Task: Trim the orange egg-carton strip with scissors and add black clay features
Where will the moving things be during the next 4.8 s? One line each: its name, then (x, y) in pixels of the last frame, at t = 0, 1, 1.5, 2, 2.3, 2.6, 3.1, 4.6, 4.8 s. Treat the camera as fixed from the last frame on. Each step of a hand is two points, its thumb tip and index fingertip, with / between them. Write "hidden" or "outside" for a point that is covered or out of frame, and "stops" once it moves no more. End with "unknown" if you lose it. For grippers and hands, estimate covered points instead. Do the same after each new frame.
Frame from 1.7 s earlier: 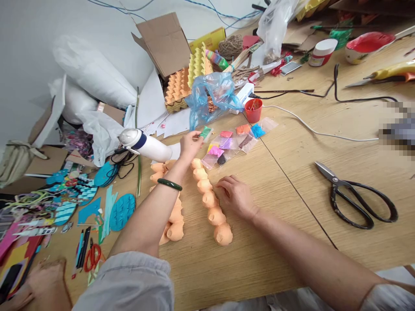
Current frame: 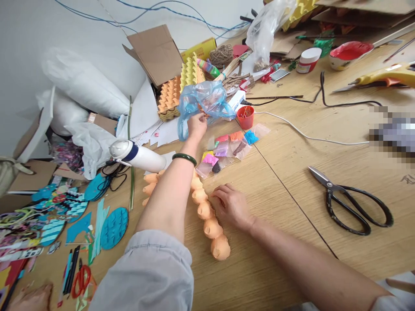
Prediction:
bag of black clay: (217, 168) (215, 168) (218, 157) stops
bag of blue clay: (251, 137) (238, 147) stops
bag of purple clay: (221, 149) (218, 152) (212, 145) (212, 145) (212, 145) (212, 145) (212, 145) (212, 145) hidden
left hand: (206, 116)/(210, 114) (222, 157)/(219, 140) (218, 165)/(211, 139) (204, 176)/(207, 167) (203, 206)/(192, 189) (203, 208)/(192, 193) (212, 214)/(196, 195) (207, 210)/(201, 198) (207, 210)/(203, 198)
right hand: (216, 197)/(212, 201) (215, 196)/(211, 201) (217, 197)/(211, 201) (227, 190)/(216, 194) (234, 174)/(229, 171) (231, 180)/(230, 179) (225, 213)/(226, 212) (198, 118)/(201, 119) (215, 152)/(204, 147)

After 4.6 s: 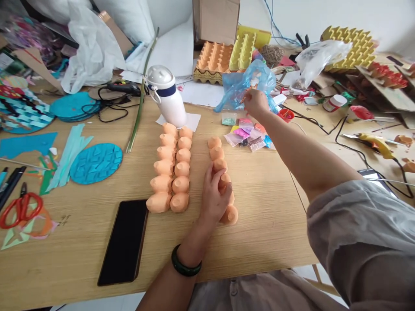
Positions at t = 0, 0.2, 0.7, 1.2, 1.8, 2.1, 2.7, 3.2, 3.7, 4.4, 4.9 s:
bag of green clay: (228, 120) (228, 120) (228, 120) (228, 120) (228, 120) (228, 120) (227, 125) (242, 136) stops
bag of black clay: (246, 142) (246, 142) (246, 142) (246, 142) (243, 142) (245, 149) (254, 149) stops
bag of yellow clay: (234, 130) (234, 130) (242, 131) (254, 133) (262, 136) (262, 136) (262, 136) (259, 139) (273, 142) (251, 144) (251, 144)
bag of magenta clay: (241, 134) (241, 134) (253, 136) (262, 142) (275, 143) (275, 143) (275, 143) hidden hidden (278, 148) (284, 156)
right hand: (243, 97)/(241, 100) (243, 136)/(234, 126) (253, 125)/(246, 122) (272, 142)/(258, 134) (244, 146)/(239, 137) (239, 149)/(236, 140) (234, 124)/(231, 122) (254, 151)/(256, 137) (289, 138)/(281, 149) (267, 142)/(266, 131) (277, 130)/(271, 132)

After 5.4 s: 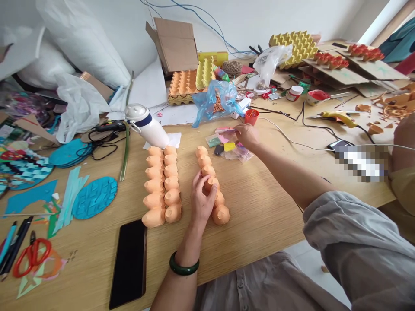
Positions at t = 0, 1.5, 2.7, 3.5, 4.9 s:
bag of magenta clay: (244, 152) (245, 134) hidden hidden hidden
right hand: (236, 132)/(232, 132) (250, 133)/(248, 133) (233, 143)/(233, 146) (244, 147)/(242, 143) (233, 150)/(227, 143)

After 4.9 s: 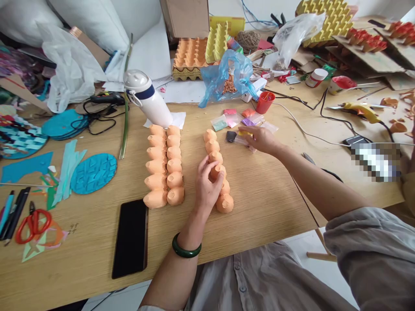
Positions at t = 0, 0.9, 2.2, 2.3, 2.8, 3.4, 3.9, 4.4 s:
bag of black clay: (231, 136) (231, 136) (236, 138) (239, 140) (259, 153) (234, 150) stops
left hand: (221, 170)/(220, 163) (220, 170)/(219, 163) (210, 165)/(209, 158) unknown

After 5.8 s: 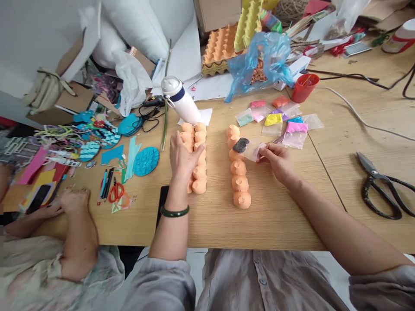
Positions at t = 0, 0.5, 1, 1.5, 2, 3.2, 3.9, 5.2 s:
bag of black clay: (243, 146) (244, 146) (259, 149) (259, 147) (252, 146) (252, 145) (251, 145) (248, 144)
double-row orange egg-carton piece: (194, 157) (198, 157) (197, 157) (198, 156) (227, 53) (245, 89) stops
left hand: (208, 147)/(186, 131) (208, 158)/(183, 138) (208, 160)/(182, 136) (208, 157)/(183, 136) (238, 71)/(216, 1) (221, 89)/(214, 70) (203, 152)/(182, 146) (213, 162)/(215, 161)

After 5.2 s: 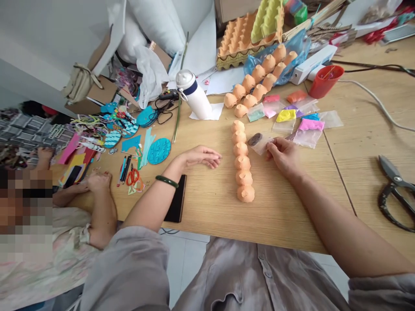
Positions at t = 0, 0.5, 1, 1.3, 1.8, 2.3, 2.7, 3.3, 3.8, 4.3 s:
bag of black clay: (256, 140) (259, 138) (264, 141) (259, 149) (258, 151) (255, 152) (256, 148) (241, 151) (241, 157) (236, 155)
left hand: (219, 155)/(222, 155) (230, 111)/(232, 110) (253, 144)/(253, 135) (260, 157)/(259, 152) (251, 158)/(254, 157) (246, 155)/(248, 159) (254, 160)/(257, 160) (241, 149)/(238, 140) (236, 146)/(237, 159) (228, 145)/(231, 156)
right hand: (265, 143)/(268, 150) (266, 141)/(269, 149) (271, 140)/(271, 148) (258, 152)/(258, 156) (254, 158)/(257, 165) (256, 158)/(263, 166) (256, 155)/(257, 158) (253, 156)/(255, 166) (249, 157)/(258, 155) (252, 157)/(253, 158)

